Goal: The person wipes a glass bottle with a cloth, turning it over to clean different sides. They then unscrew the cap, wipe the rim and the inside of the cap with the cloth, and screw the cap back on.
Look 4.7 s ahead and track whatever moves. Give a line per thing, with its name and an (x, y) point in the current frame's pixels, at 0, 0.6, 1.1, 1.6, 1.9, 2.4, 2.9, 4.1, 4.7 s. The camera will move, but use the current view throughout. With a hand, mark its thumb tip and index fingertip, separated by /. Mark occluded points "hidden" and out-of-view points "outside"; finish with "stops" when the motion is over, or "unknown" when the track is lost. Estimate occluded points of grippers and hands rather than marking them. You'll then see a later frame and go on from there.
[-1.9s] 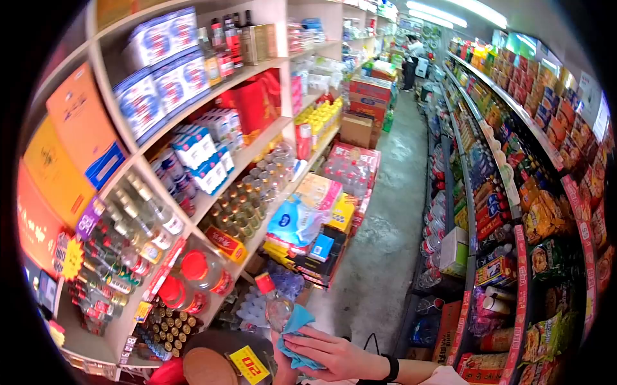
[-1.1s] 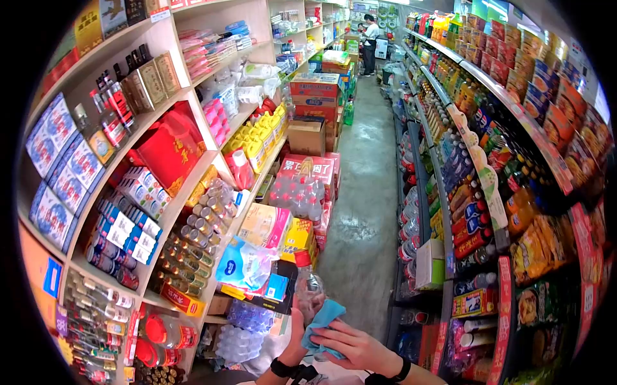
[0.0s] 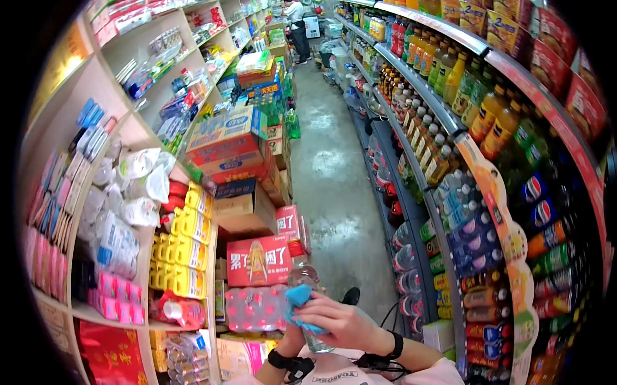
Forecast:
clear glass bottle with red cap: (308, 300) (358, 163) (380, 177) (371, 218) (365, 216) (355, 226) (333, 220) (311, 255) (297, 243)
blue cleaning cloth: (303, 306) (365, 169) (386, 178) (368, 223) (356, 229) (345, 238) (318, 232) (327, 236) (310, 229)
left hand: (286, 298)/(315, 287) (344, 154)/(370, 172) (377, 165)/(388, 189) (370, 210)/(374, 218) (362, 211)/(370, 213) (341, 228)/(359, 227) (321, 221)/(340, 223) (307, 241)/(321, 258) (314, 231)/(316, 261)
right hand: (312, 331)/(299, 317) (361, 190)/(360, 168) (378, 179)/(390, 175) (363, 218)/(377, 225) (348, 222)/(360, 226) (335, 227)/(356, 235) (303, 224)/(326, 231) (314, 245)/(342, 244) (311, 233)/(319, 226)

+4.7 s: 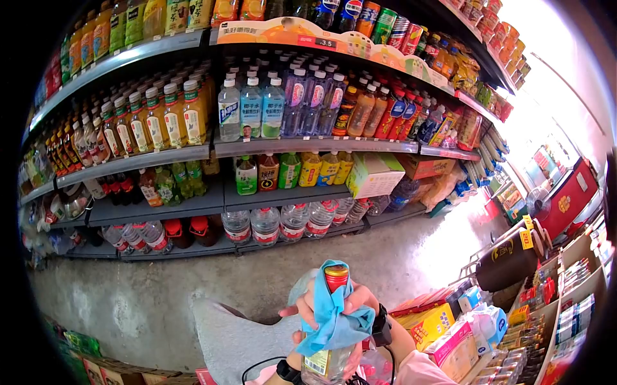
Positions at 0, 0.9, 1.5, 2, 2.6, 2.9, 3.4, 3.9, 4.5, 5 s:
clear glass bottle with red cap: (326, 348) (319, 318) (320, 318) (316, 315) (299, 291) (282, 292) (272, 287) (209, 270) (193, 276) (207, 297)
blue cleaning cloth: (332, 314) (312, 273) (320, 277) (305, 268) (298, 313) (294, 335) (292, 337) (229, 304) (207, 300) (215, 321)
left hand: (300, 319)/(346, 309) (302, 304)/(317, 293) (293, 294)/(322, 291) (294, 301)/(308, 284) (303, 306)/(292, 279) (277, 301)/(272, 281) (268, 298)/(261, 278) (257, 316)/(260, 285) (228, 327)/(238, 292) (191, 356)/(199, 319)
right hand: (344, 307)/(316, 295) (317, 269)/(310, 255) (324, 258)/(314, 246) (310, 257)/(303, 251) (301, 320)/(302, 281) (297, 342)/(298, 305) (292, 347)/(289, 306) (248, 354)/(222, 302) (210, 357)/(199, 307) outside/(198, 337)

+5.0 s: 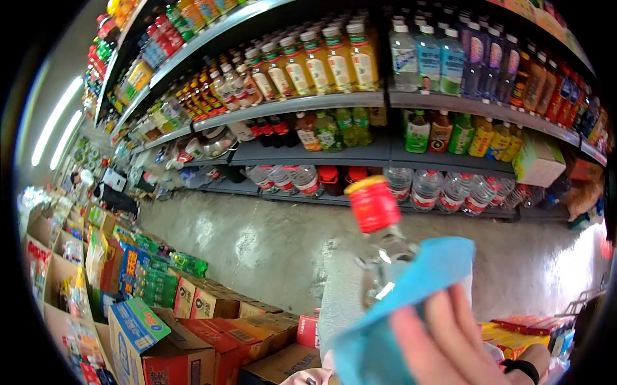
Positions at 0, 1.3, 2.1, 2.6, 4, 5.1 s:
clear glass bottle with red cap: (393, 269) (409, 241) (417, 247) (424, 262) (415, 278) (426, 268)
blue cleaning cloth: (405, 308) (427, 295) (437, 310) (431, 341) (451, 328) (458, 316)
left hand: (341, 340)/(367, 292) (392, 258)/(421, 238) (396, 258)/(434, 248) (403, 266)/(437, 249) (386, 279)/(420, 246) (417, 284)/(424, 248)
right hand: outside/(383, 332) (427, 323)/(436, 257) (452, 326)/(431, 306) (448, 352)/(434, 344) (440, 348)/(452, 299) (456, 329)/(458, 312)

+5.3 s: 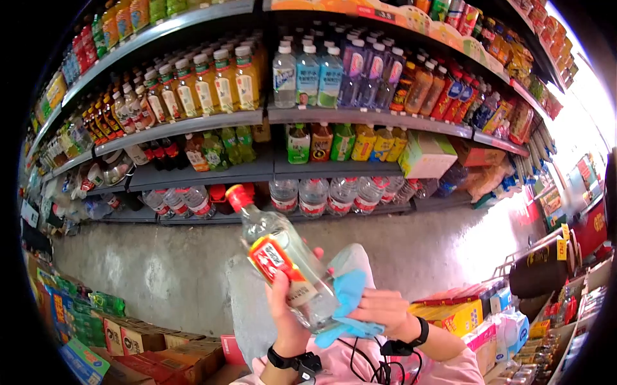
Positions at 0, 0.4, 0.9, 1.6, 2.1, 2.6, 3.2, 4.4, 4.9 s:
clear glass bottle with red cap: (287, 266) (280, 265) (282, 259) (295, 251) (288, 244) (288, 244) (323, 274) (304, 240) (278, 266)
blue cleaning cloth: (347, 308) (324, 294) (325, 287) (316, 258) (310, 255) (317, 286) (330, 236) (325, 277) (323, 279)
left hand: (275, 270)/(290, 242) (266, 261)/(280, 234) (268, 252)/(280, 229) (285, 258)/(295, 244) (280, 256)/(289, 242) (276, 250)/(296, 237) (301, 262)/(311, 251) (304, 256)/(292, 235) (290, 270)/(261, 240)
right hand: (349, 319)/(342, 305) (321, 316)/(319, 264) (336, 303)/(323, 279) (310, 258)/(312, 219) (315, 256)/(315, 227) (323, 283)/(316, 251) (333, 235)/(335, 210) (317, 285)/(322, 253) (318, 295)/(326, 252)

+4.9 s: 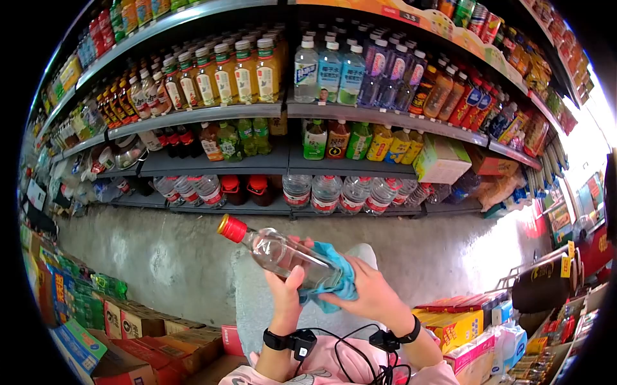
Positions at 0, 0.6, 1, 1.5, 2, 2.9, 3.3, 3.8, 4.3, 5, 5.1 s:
clear glass bottle with red cap: (290, 261) (265, 284) (247, 303) (259, 312) (287, 287) hidden hidden (362, 287) (354, 287) stops
blue cleaning cloth: (334, 277) (335, 295) (321, 303) (324, 284) (372, 256) (352, 309) (353, 305) (375, 298) (407, 226) (375, 281) (374, 275)
left hand: (302, 265)/(274, 233) (267, 319)/(251, 239) (264, 340)/(223, 257) (305, 342)/(236, 272) (313, 318)/(277, 251) (357, 315)/(358, 284) (364, 315)/(365, 278) (375, 325)/(368, 266) (368, 313)/(350, 256) stops
right hand: (327, 292)/(339, 250) (329, 324)/(321, 270) (315, 332)/(305, 277) (318, 306)/(319, 291) (365, 283)/(376, 249) (355, 302)/(346, 269) (361, 312)/(368, 274) (390, 300)/(396, 264) (463, 203)/(419, 191) (373, 298)/(366, 235) (370, 291)/(366, 240)

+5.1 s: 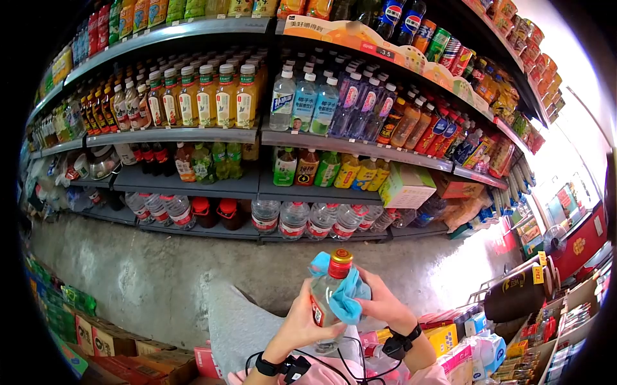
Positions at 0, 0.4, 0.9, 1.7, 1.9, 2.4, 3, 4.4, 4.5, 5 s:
clear glass bottle with red cap: (329, 307) (341, 324) (340, 322) (337, 321) (337, 317) (334, 302) (322, 314) (262, 309) (263, 315) (295, 337)
blue cleaning cloth: (347, 292) (358, 300) (355, 301) (348, 312) (340, 306) (334, 285) (348, 298) (304, 310) (303, 303) (325, 309)
left hand: (346, 323)/(326, 277) (347, 339)/(343, 293) (343, 344)/(343, 300) (338, 347)/(340, 293) (343, 340)/(341, 288) (350, 320)/(332, 276) (321, 339)/(328, 290) (286, 329)/(243, 275) (283, 329)/(237, 284) (331, 358)/(261, 304)
right hand: (345, 306)/(337, 261) (359, 301)/(340, 289) (361, 311)/(334, 286) (348, 317)/(325, 284) (341, 306)/(324, 274) (335, 280)/(340, 247) (346, 316)/(327, 266) (302, 324)/(292, 285) (301, 316)/(291, 296) (314, 311)/(294, 311)

